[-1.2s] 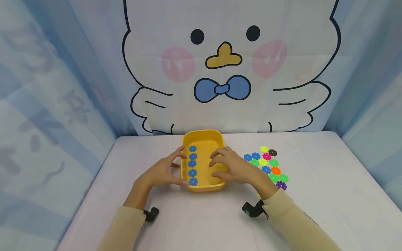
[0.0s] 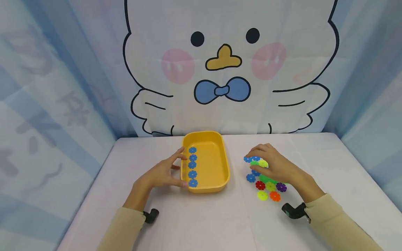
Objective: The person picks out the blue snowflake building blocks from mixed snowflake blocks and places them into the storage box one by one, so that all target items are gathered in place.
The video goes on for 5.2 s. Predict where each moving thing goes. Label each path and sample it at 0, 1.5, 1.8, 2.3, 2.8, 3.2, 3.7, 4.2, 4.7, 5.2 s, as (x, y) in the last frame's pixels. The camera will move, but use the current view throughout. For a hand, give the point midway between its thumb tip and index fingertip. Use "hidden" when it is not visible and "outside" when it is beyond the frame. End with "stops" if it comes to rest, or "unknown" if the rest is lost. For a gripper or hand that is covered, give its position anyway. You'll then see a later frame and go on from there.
blue snowflake block: (266, 171) (266, 171) (266, 171) (266, 171) (265, 170) (266, 170) (265, 168) (257, 165) (246, 158) (237, 152)
right hand: (249, 164) (269, 170) (268, 171) (266, 171) (265, 170) (264, 170) (262, 170) (255, 166) (245, 161) (235, 155)

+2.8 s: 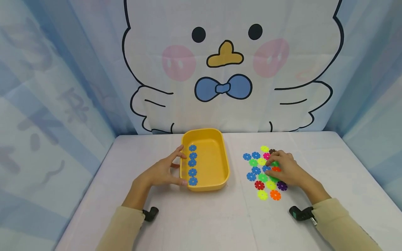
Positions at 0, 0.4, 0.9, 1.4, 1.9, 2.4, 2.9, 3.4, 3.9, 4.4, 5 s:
blue snowflake block: (266, 169) (267, 169) (266, 167) (258, 164) (248, 157) (238, 151) (226, 148) (214, 141) (206, 136) (202, 134) (199, 139)
right hand: (266, 169) (265, 169) (263, 169) (256, 165) (245, 159) (236, 154) (224, 150) (213, 143) (205, 137) (200, 135) (198, 140)

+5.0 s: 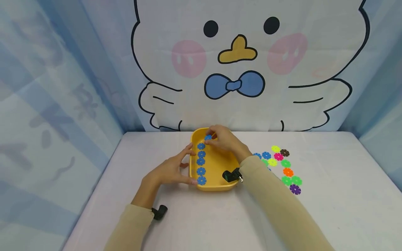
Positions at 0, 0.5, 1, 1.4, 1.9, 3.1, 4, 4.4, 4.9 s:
blue snowflake block: (208, 138) (208, 143) (209, 145) stops
right hand: (207, 139) (206, 143) (207, 147) (206, 146) (208, 143) (251, 149) (279, 150) (278, 156) (272, 160)

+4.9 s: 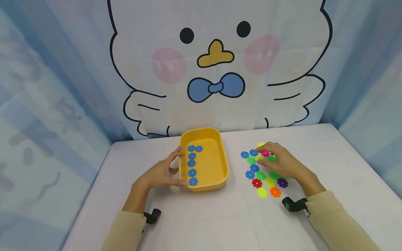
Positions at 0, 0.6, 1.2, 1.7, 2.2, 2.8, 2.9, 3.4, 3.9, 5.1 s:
blue snowflake block: (253, 153) (253, 153) (253, 153) (254, 151) (254, 150) (254, 148) (253, 146) (245, 142) (234, 141) (208, 144)
right hand: (257, 157) (255, 151) (253, 150) (253, 151) (253, 150) (251, 149) (250, 147) (244, 144) (233, 143) (207, 146)

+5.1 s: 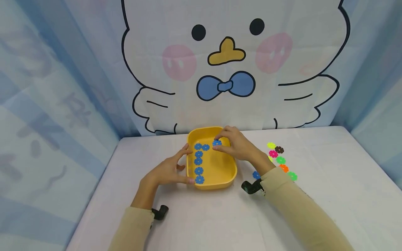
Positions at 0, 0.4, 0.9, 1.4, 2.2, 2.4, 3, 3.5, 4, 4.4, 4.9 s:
blue snowflake block: (217, 143) (210, 145) (204, 145) (203, 142) (201, 148) (202, 148) (205, 151) stops
right hand: (215, 145) (209, 147) (203, 147) (202, 144) (201, 150) (200, 150) (203, 153) (204, 150) (204, 149) (210, 147) (226, 144)

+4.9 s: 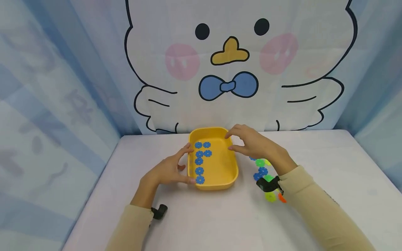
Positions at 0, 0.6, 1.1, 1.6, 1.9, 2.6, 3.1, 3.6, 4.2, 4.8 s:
blue snowflake block: (263, 171) (263, 171) (263, 171) (263, 171) (263, 171) (263, 170) (261, 169) (261, 167) (256, 163) (250, 151)
right hand: (228, 145) (243, 158) (253, 163) (259, 169) (262, 170) (263, 171) (260, 170) (259, 169) (253, 165) (248, 153)

